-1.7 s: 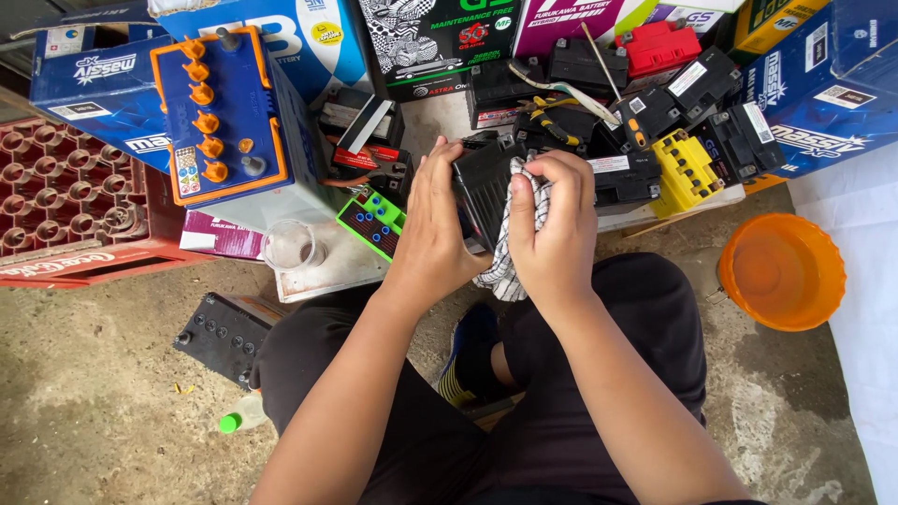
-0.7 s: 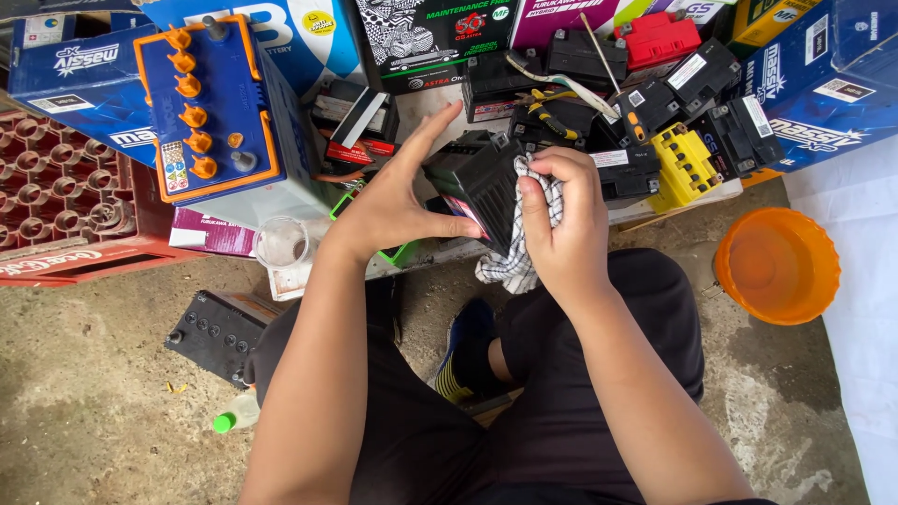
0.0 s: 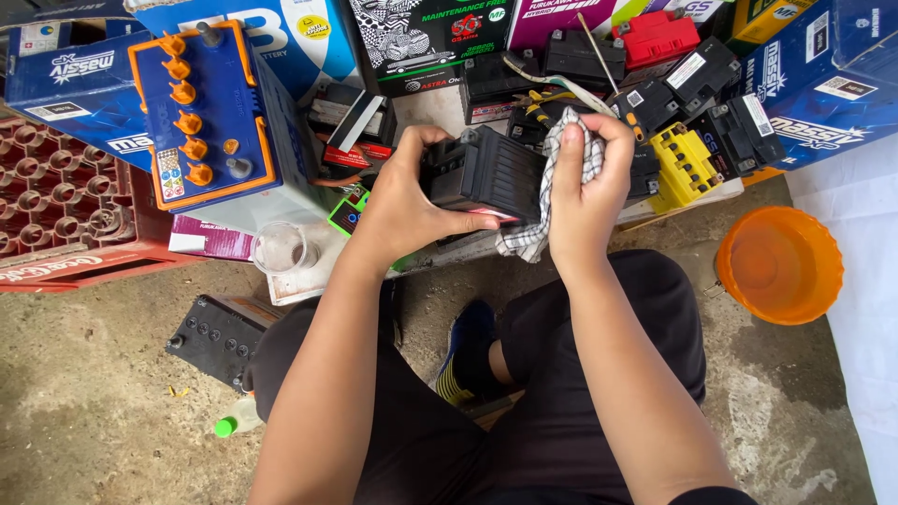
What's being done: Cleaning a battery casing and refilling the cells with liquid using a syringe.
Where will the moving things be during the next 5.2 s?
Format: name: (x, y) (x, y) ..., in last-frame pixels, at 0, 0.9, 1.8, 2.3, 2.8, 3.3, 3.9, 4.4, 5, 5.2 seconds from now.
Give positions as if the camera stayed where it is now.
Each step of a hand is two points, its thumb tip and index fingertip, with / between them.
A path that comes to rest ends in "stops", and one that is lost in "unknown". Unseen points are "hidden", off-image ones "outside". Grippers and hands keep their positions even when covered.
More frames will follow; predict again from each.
black battery with blue and red label: (487, 177) (472, 179) (458, 180) (461, 183) (463, 173) (475, 170) stops
white checkered cloth: (550, 189) (517, 213) (498, 199) (507, 215) (478, 225) (441, 224) (450, 238) (469, 233) (494, 226) (455, 250)
left hand: (492, 226)/(445, 136) (481, 230)/(436, 105) (455, 231)/(409, 112) (461, 231)/(406, 115) (452, 230)/(411, 114) (445, 226)/(412, 117) (438, 226)/(416, 114) (454, 232)/(431, 124) (465, 226)/(438, 142) (460, 225)/(440, 144)
right hand: (576, 131)/(585, 122) (532, 165)/(535, 157) (477, 171)/(483, 166) (495, 172)/(503, 166) (457, 194)/(461, 186) (417, 222)/(419, 210) (432, 231)/(433, 219) (449, 232)/(445, 223) (475, 218)/(476, 210) (439, 237)/(438, 226)

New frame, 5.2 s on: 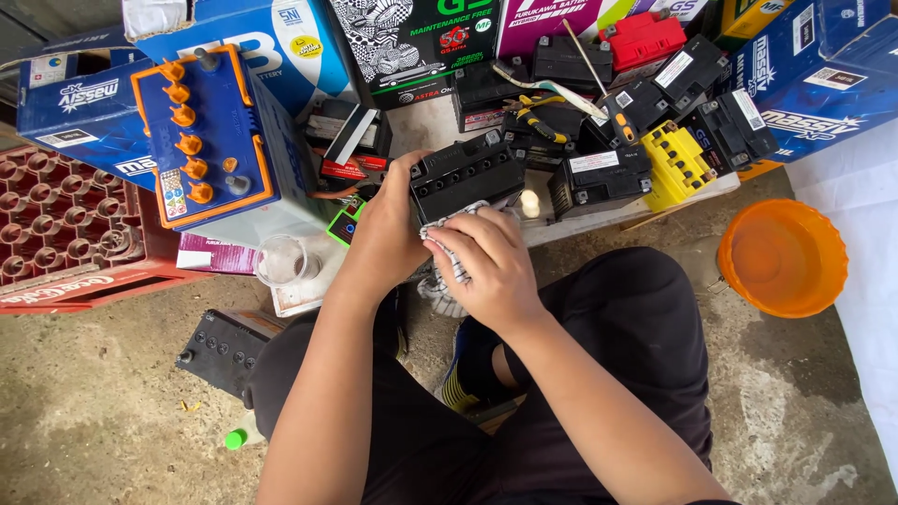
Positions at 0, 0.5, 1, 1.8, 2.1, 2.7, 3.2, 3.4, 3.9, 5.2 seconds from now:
white checkered cloth: (448, 255) (448, 248) (502, 207) (467, 201) (447, 218) (452, 232) (456, 219) (445, 231) (436, 229) (509, 229)
left hand: (453, 231)/(429, 154) (448, 232)/(428, 156) (457, 237)/(425, 159) (450, 235)/(424, 161) (442, 230)/(424, 163) (441, 233)/(424, 163) (449, 233)/(423, 165) (442, 233)/(425, 163) (440, 224)/(425, 160) (475, 223)/(438, 141)
right hand: (431, 244)/(430, 233) (428, 242)/(425, 233) (486, 171)/(490, 168) (441, 185)/(447, 182) (424, 204)/(426, 199) (428, 212)/(431, 205) (432, 199)/(440, 194) (420, 213)/(422, 209) (409, 216)/(416, 211) (513, 173)/(521, 169)

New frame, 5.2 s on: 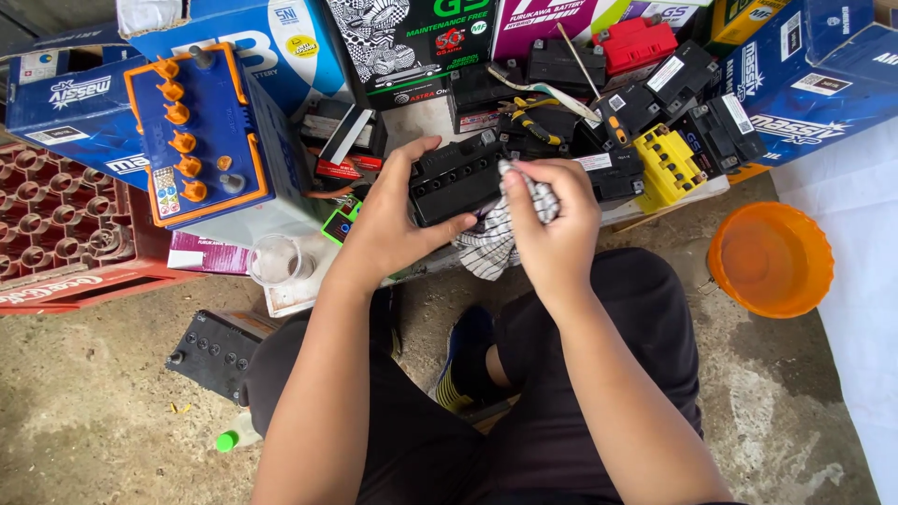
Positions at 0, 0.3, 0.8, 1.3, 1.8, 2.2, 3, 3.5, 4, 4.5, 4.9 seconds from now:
white checkered cloth: (505, 227) (553, 230) (535, 219) (515, 221) (489, 216) (450, 240) (500, 214) (462, 246) (449, 239) (470, 210) (486, 228)
left hand: (472, 221)/(435, 139) (471, 213)/(434, 133) (465, 190)/(420, 131) (460, 191)/(430, 135) (445, 167)/(426, 126) (439, 158)/(431, 127) (444, 163)/(434, 126) (444, 165)/(434, 127) (441, 163)/(431, 126) (441, 165)/(431, 126) (446, 169)/(433, 126)
right hand: (510, 172)/(517, 168) (598, 182)/(603, 179) (577, 175)/(590, 174) (537, 180)/(547, 180) (464, 200)/(472, 195) (421, 247)/(422, 240) (487, 189)/(493, 185) (439, 239)/(442, 233) (419, 236)/(424, 230) (440, 200)/(442, 195) (467, 204)/(472, 201)

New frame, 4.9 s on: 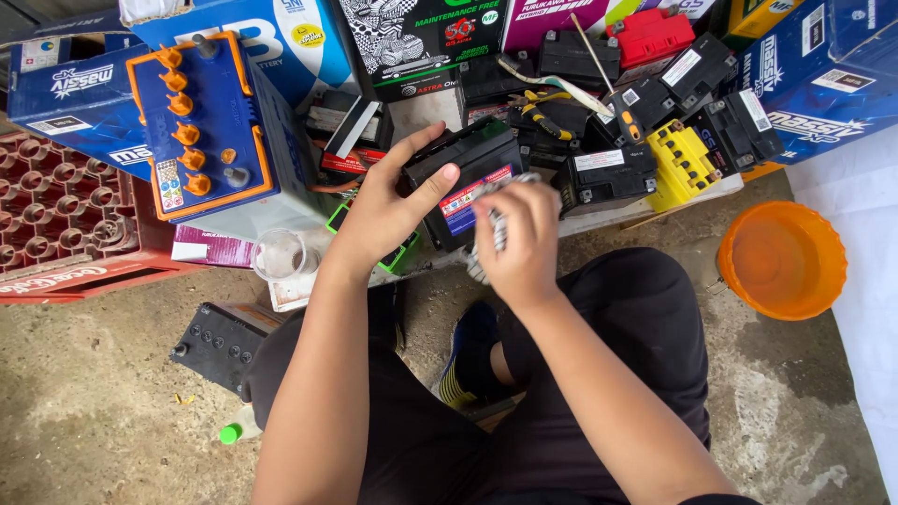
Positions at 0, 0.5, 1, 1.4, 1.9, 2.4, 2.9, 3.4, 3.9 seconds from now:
white checkered cloth: (495, 227) (457, 237) (468, 234) (487, 213) (481, 241) (455, 255) (453, 236) (490, 197) (486, 230)
right hand: (476, 202)/(481, 199) (428, 239)/(433, 230) (445, 218)/(450, 213) (472, 184)/(479, 182) (468, 211)/(473, 206) (435, 246)/(439, 241) (430, 226)/(436, 219) (475, 173)/(479, 171) (475, 203)/(482, 199)

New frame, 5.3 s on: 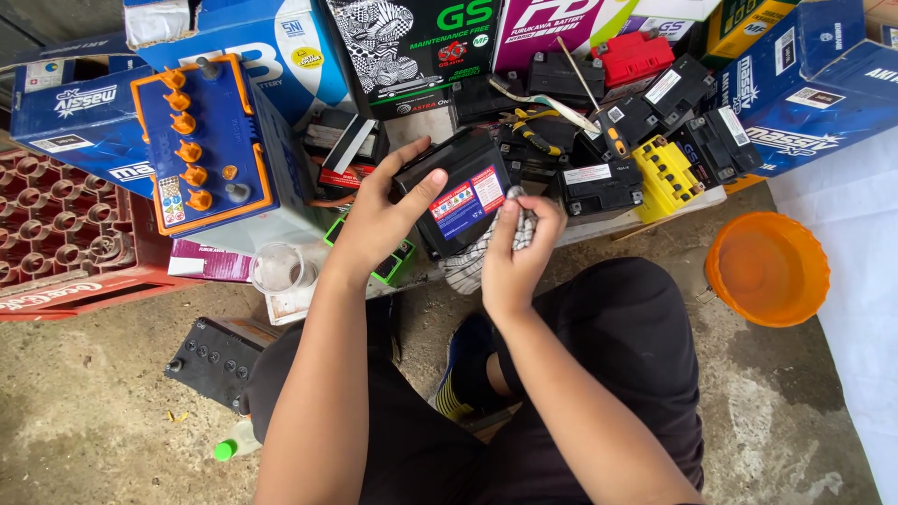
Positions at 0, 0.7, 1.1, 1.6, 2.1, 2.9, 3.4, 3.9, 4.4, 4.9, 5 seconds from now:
black battery with blue and red label: (455, 192) (457, 190) (457, 192) (465, 197) (469, 197) (482, 277) (502, 367) (502, 357) (503, 380) stops
white checkered cloth: (488, 247) (451, 278) (551, 218) (589, 181) (600, 174) stops
left hand: (450, 173)/(433, 138) (450, 168)/(434, 138) (450, 169)/(432, 138) (456, 186)/(441, 144) (467, 198)/(427, 133) (486, 312)/(429, 211) (492, 341)/(450, 312) (485, 315)/(486, 335) (485, 333)/(502, 367) (488, 338)/(515, 371) (485, 339)/(512, 368)
right hand: (512, 205)/(521, 204) (509, 212)/(500, 214) (606, 150)/(605, 152) (586, 116)/(597, 113) (531, 198)/(539, 141) (500, 330)/(518, 228) (515, 331)/(516, 306) (581, 307)/(551, 283) (612, 275)/(587, 255) (553, 282)/(532, 268) (551, 284)/(541, 269)

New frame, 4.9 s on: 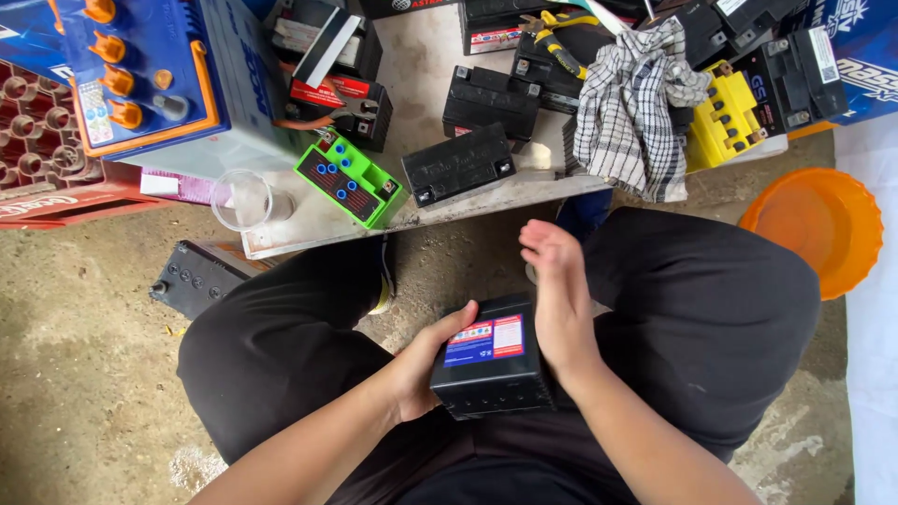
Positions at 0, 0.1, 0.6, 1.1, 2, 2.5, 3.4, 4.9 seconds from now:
black battery with blue and red label: (490, 358) (490, 356) (479, 311) (468, 199) (461, 145) (461, 139) (461, 142) (507, 167)
left hand: (473, 305)/(501, 341) (470, 306)/(498, 337) (476, 324)/(439, 229) (470, 262)/(412, 114) (467, 203)/(407, 56) (453, 204)/(384, 55) (445, 207)/(382, 66) (709, 309)/(714, 282)
right hand: (554, 253)/(533, 230) (552, 254)/(543, 232) (495, 352)/(504, 221) (484, 240)/(491, 103) (482, 198)/(487, 56) (475, 191)/(492, 65) (547, 213)/(526, 166) (725, 295)/(715, 277)

